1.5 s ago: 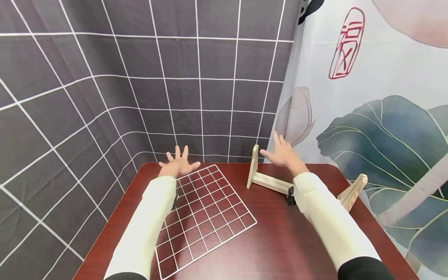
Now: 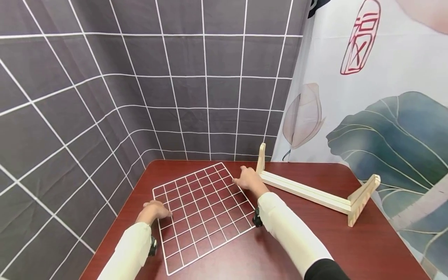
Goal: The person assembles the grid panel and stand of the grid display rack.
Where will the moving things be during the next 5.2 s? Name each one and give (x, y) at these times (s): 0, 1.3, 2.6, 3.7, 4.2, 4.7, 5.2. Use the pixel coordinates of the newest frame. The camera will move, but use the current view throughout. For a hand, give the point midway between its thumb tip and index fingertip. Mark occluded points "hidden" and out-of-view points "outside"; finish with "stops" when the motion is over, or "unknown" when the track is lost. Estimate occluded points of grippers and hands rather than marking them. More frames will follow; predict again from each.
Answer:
white wire grid panel: (200, 212) (200, 212) (203, 208) (200, 188) (200, 173) (200, 162) (200, 151)
left hand: (166, 213) (173, 221) (173, 216) (162, 185) (162, 171) (159, 158) (160, 147)
right hand: (240, 174) (237, 190) (237, 186) (240, 170) (242, 159) (244, 151) (246, 143)

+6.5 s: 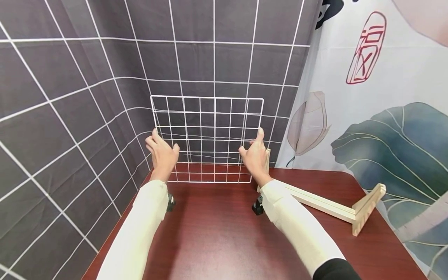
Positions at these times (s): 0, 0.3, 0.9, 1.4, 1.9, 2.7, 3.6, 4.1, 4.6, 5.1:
white wire grid panel: (208, 142) (210, 142) (209, 143) (208, 143) (209, 145) (207, 144) (200, 144) stops
left hand: (166, 136) (170, 134) (199, 136) (215, 146) (209, 144) (206, 145) (199, 145) stops
right hand: (254, 137) (256, 137) (255, 138) (254, 137) (255, 138) (253, 140) (308, 158) (348, 169) (381, 188) (381, 198)

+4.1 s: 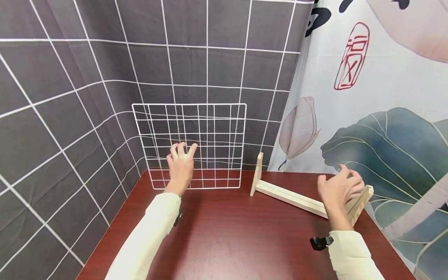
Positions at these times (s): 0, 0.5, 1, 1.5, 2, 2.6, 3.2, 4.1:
white wire grid panel: (193, 149) (193, 149) (194, 149) (197, 148) (201, 145) (205, 140) (210, 135) (212, 134)
wooden rack stand: (300, 201) (300, 201) (300, 200) (295, 197) (288, 195) (273, 191) (259, 189) (242, 188)
left hand: (193, 150) (194, 150) (195, 151) (197, 149) (201, 146) (206, 142) (210, 138) (214, 137)
right hand: (339, 170) (369, 189) (369, 198) (363, 193) (352, 187) (333, 179) (314, 173) (293, 169)

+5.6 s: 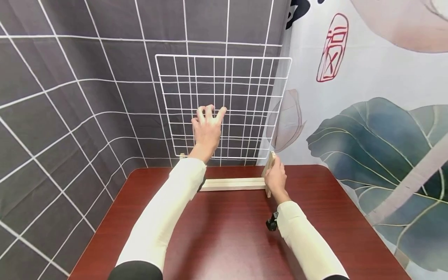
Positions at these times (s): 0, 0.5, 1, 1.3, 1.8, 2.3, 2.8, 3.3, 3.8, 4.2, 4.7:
white wire grid panel: (223, 112) (227, 111) (228, 111) (229, 113) (228, 115) (227, 120) (227, 122) (229, 123) (230, 124) (229, 119) (224, 112)
left hand: (222, 112) (228, 110) (229, 111) (230, 113) (229, 115) (228, 120) (229, 122) (230, 122) (230, 123) (230, 117) (227, 112)

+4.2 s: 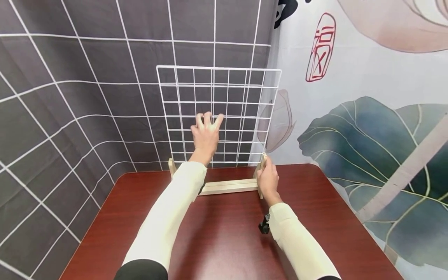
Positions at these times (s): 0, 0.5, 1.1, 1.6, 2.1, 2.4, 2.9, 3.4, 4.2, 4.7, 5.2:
white wire grid panel: (218, 121) (213, 113) (217, 114) (217, 113) (216, 114) (217, 112) (218, 114) (220, 115) (218, 124) (219, 128) (219, 129)
left hand: (220, 118) (216, 113) (219, 114) (218, 113) (218, 112) (218, 112) (219, 114) (220, 115) (219, 123) (219, 128) (219, 130)
right hand: (268, 163) (267, 163) (267, 164) (267, 164) (266, 165) (267, 164) (267, 164) (267, 165) (267, 165) (266, 165) (271, 133)

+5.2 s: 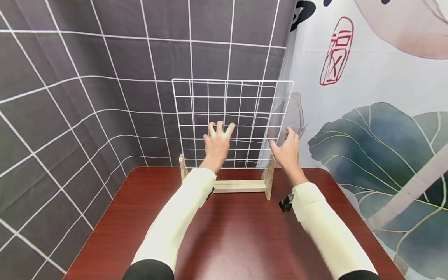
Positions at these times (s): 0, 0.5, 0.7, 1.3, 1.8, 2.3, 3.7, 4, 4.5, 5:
white wire grid panel: (231, 128) (231, 128) (231, 129) (231, 130) (230, 130) (229, 131) (229, 135) (229, 138) (229, 141) (229, 145)
left hand: (231, 129) (230, 129) (231, 129) (233, 125) (196, 101) (185, 102) (185, 110) (185, 112) (186, 116) (187, 121)
right hand: (283, 134) (284, 106) (284, 104) (285, 104) (285, 104) (283, 104) (281, 109) (281, 112) (281, 117) (279, 122)

